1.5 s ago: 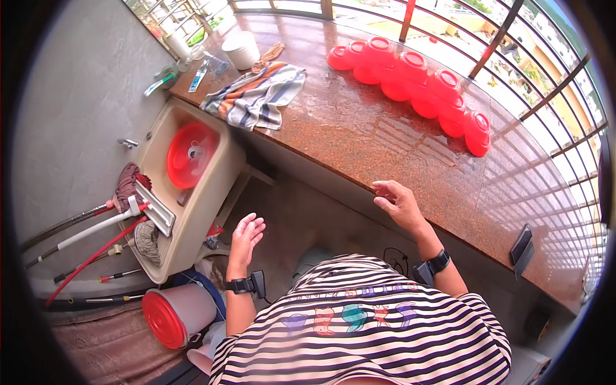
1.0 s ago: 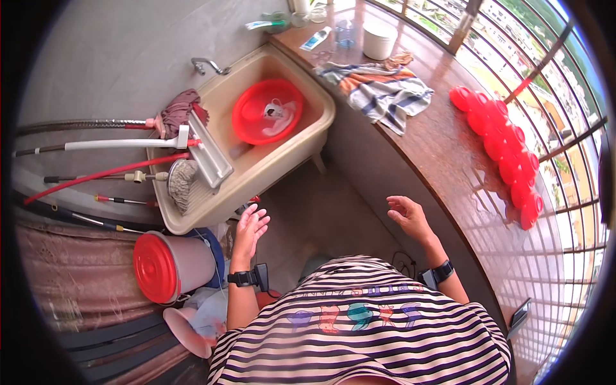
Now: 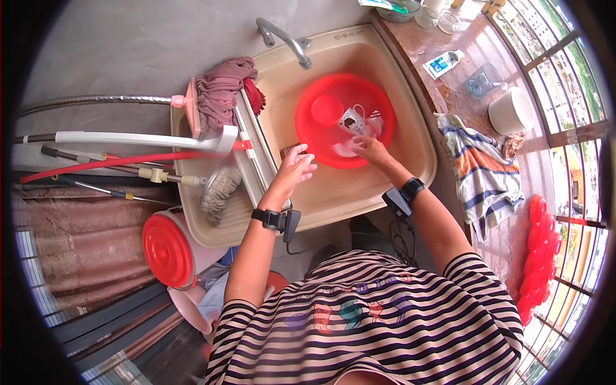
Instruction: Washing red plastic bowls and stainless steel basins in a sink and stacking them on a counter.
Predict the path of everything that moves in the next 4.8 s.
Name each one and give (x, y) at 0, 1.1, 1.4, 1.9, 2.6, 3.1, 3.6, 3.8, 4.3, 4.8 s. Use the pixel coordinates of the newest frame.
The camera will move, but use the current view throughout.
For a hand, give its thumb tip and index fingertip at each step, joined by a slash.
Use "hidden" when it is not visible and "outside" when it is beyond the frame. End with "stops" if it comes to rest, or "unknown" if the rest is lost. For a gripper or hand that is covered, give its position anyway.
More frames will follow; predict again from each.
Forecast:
red plastic bowl: hidden (328, 127) (327, 139) (332, 145) (354, 142) (369, 128) (364, 140) (366, 124) (376, 104) (374, 126)
red plastic bowl: (326, 110) (326, 110) (326, 110) (326, 110) (326, 110) (331, 117) (331, 127) (329, 124) (322, 83) (346, 110)
pale pink dishcloth: (350, 146) (355, 148) (340, 128) (337, 132) (340, 126) stops
left hand: (310, 155)/(305, 147) (315, 130)/(309, 116) (318, 147)/(308, 127) (318, 147)/(311, 130) (323, 129)/(313, 126) (324, 131)/(316, 125) (317, 143)/(315, 121) (316, 139)/(316, 115) (304, 103)/(306, 74) (336, 113)/(341, 111)
right hand: (353, 148)/(353, 141) (349, 152)/(350, 145) (346, 130)/(349, 127) (344, 152)/(342, 151) (369, 141)/(366, 130) (381, 132)/(378, 116) (376, 144)/(374, 130) (380, 132)/(373, 110) (386, 114)/(381, 87) (372, 115)/(368, 110)

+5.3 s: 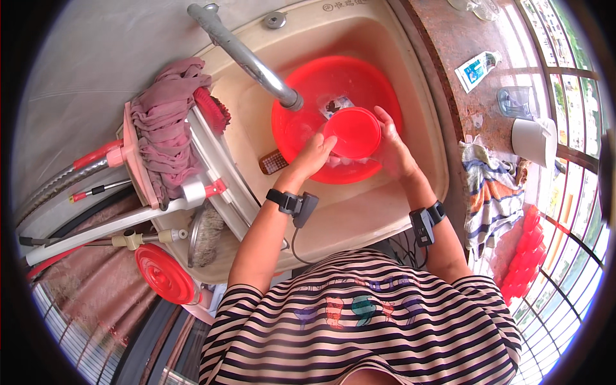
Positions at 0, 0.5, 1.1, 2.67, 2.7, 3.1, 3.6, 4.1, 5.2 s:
red plastic bowl: (353, 135) (373, 122) (489, 115) (493, 120) stops
red plastic bowl: (352, 132) (374, 120) (491, 113) (495, 119) stops
red plastic bowl: hidden (312, 127) (307, 127) (340, 148) (341, 147) (331, 151) (322, 141) (314, 114) (321, 144)
red plastic bowl: hidden hidden hidden (368, 114) (368, 115) (355, 126) (358, 125) (371, 107) (350, 129)
red plastic bowl: hidden hidden hidden (365, 116) (365, 117) (354, 128) (357, 127) (369, 110) (349, 131)
left hand: (339, 133)/(345, 140) (316, 125)/(300, 100) (304, 136)/(298, 109) (329, 142)/(321, 116) (330, 143)/(320, 117) (315, 146)/(309, 130) (306, 141)/(310, 122) (293, 132)/(305, 97) (312, 144)/(304, 122)
right hand: (395, 120)/(375, 112) (391, 122)/(389, 102) (503, 127)/(504, 114) (381, 124)/(381, 105) (382, 124)/(385, 105) (367, 136)/(373, 118) (370, 136)/(374, 119) (388, 117)/(392, 97) (369, 136)/(364, 112)

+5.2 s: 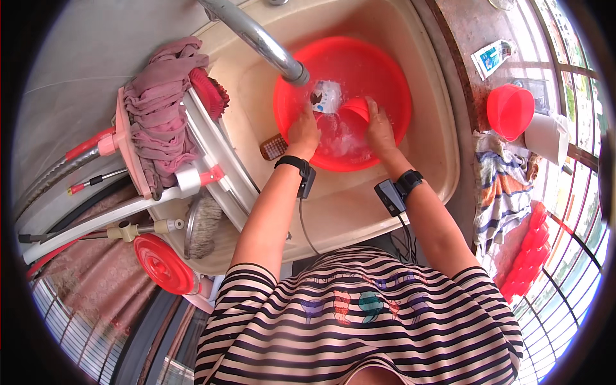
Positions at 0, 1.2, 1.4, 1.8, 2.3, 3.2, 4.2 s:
red plastic bowl: (509, 112) (509, 112) (509, 112) (509, 112) (509, 112) (458, 144) (410, 278)
red plastic bowl: (511, 110) (511, 110) (511, 110) (511, 110) (511, 110) (459, 143) (409, 279)
red plastic bowl: (324, 130) (324, 102) (314, 100) (353, 151) (409, 151) (441, 183) (407, 279)
red plastic bowl: (356, 115) (392, 106) (383, 110) (374, 144) (413, 150) (442, 182) (406, 278)
red plastic bowl: (354, 116) (389, 110) (380, 117) (374, 143) (415, 148) (442, 181) (404, 277)
left hand: (315, 130)/(307, 106) (299, 122)/(314, 83) (297, 116)/(295, 78) (336, 129)/(347, 113) (400, 168)/(398, 123) (426, 177)/(436, 147) (406, 273)/(413, 264)
right hand: (375, 122)/(370, 97) (407, 126)/(410, 99) (404, 119)/(415, 92) (402, 129)/(407, 108) (470, 151)/(486, 122) (476, 152)/(480, 143) (433, 288)/(425, 274)

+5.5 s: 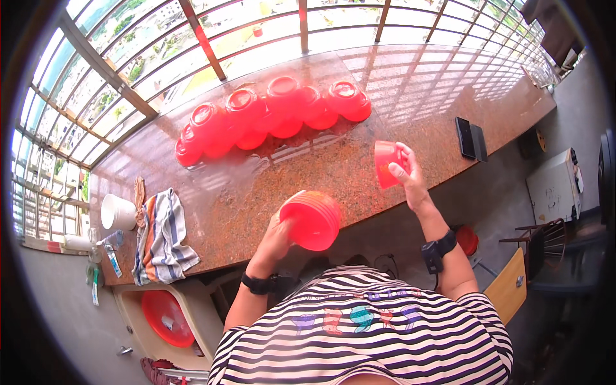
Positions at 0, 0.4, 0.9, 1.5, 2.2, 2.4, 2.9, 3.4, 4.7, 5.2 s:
red plastic bowl: (390, 165) (393, 115) (379, 102) (384, 104) stops
red plastic bowl: (315, 214) (301, 200) (326, 188) (368, 162) (417, 108) (411, 103) stops
red plastic bowl: (313, 218) (299, 203) (326, 190) (368, 164) (342, 164) (338, 169) (345, 166) (353, 157) (327, 82) (327, 86)
red plastic bowl: (311, 221) (297, 206) (326, 193) (367, 168) (340, 170) (336, 175) (343, 172) (352, 164) (320, 170) (348, 163)
red plastic bowl: (309, 224) (294, 211) (321, 199) (363, 174) (335, 178) (331, 184) (339, 180) (349, 173) (319, 177) (344, 172)
left hand: (301, 214)/(306, 198) (283, 203)/(286, 188) (314, 193)/(312, 182) (352, 163)/(350, 153) (326, 167)/(331, 163) (324, 174)/(326, 166) (330, 172)/(335, 165) (338, 162)/(342, 157) (309, 171)/(312, 165) (333, 161)/(332, 151)
right hand: (392, 165)/(396, 145) (389, 119)/(401, 98) (375, 105)/(383, 84) (385, 140)/(365, 154) (416, 105)/(426, 91) (409, 102)/(419, 86) (403, 109)/(411, 90) (377, 132)/(346, 141) (327, 95)/(319, 68) (368, 141)/(339, 147)

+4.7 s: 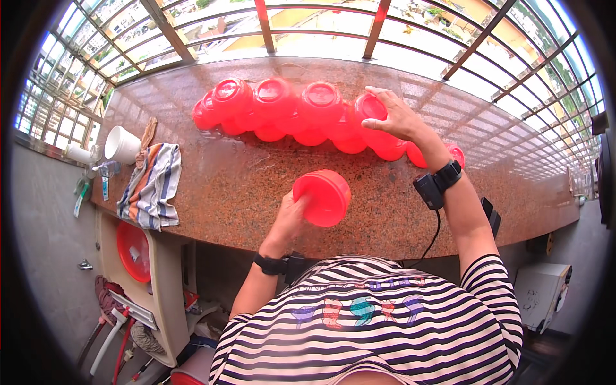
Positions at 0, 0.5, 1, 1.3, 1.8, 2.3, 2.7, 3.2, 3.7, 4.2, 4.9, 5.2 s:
red plastic bowl: (322, 196) (352, 206) (425, 159) (422, 140) stops
red plastic bowl: (320, 199) (344, 210) (331, 201) (328, 201) (327, 197) (371, 213) (461, 161) (448, 149) (452, 154) stops
left hand: (311, 194)/(317, 187) (338, 196)/(343, 184) (326, 197)/(332, 188) (322, 197)/(327, 189) (323, 193)/(327, 186) (365, 200)/(368, 188) (359, 206)/(359, 190) (344, 212)/(343, 195) (355, 217)/(354, 201) (363, 230)/(369, 219) (395, 285)/(403, 277) (404, 308)/(409, 302)
right hand: (365, 124)/(370, 88) (379, 202)/(350, 185) (419, 170)/(434, 141) (416, 151)/(428, 120) (412, 150)/(424, 120) (403, 205)/(375, 199) (452, 175)/(476, 147) (439, 162)/(455, 132) (453, 174)/(473, 152) (419, 278)/(411, 283) (354, 335)/(354, 334) (355, 354)/(354, 354)

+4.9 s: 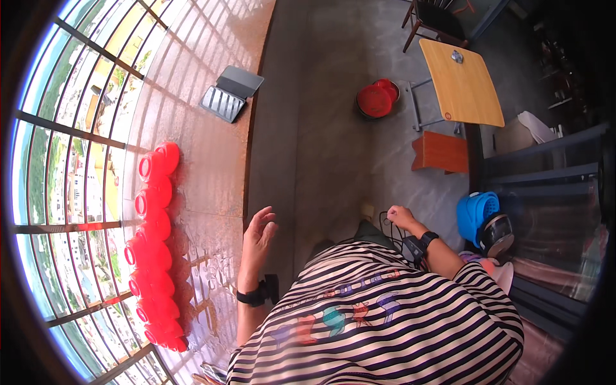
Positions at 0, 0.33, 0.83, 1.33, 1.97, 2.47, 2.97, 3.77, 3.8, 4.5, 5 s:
steel basins holding red bowls: (386, 91) (386, 91) (386, 91) (386, 91) (386, 91) (383, 99) (388, 97) (396, 85) (397, 83) (413, 70) (437, 125)
left hand: (272, 223)/(268, 209) (325, 188)/(323, 178) (330, 134)/(329, 130) (336, 92)/(336, 88) (345, 93)/(343, 92) (337, 101)/(336, 102) (340, 102)/(339, 103) (352, 90)/(350, 91) (353, 89)/(351, 89) (383, 54)/(383, 52) (400, 61)/(406, 63)
right hand: (387, 216)/(388, 215) (423, 203)/(423, 203) (415, 167)/(414, 168) (413, 132)/(413, 134) (400, 110)/(403, 113) (396, 108)/(397, 112) (398, 108)/(397, 110) (406, 99)/(405, 100) (406, 98)/(405, 99) (423, 91)/(420, 92) (432, 150)/(429, 149)

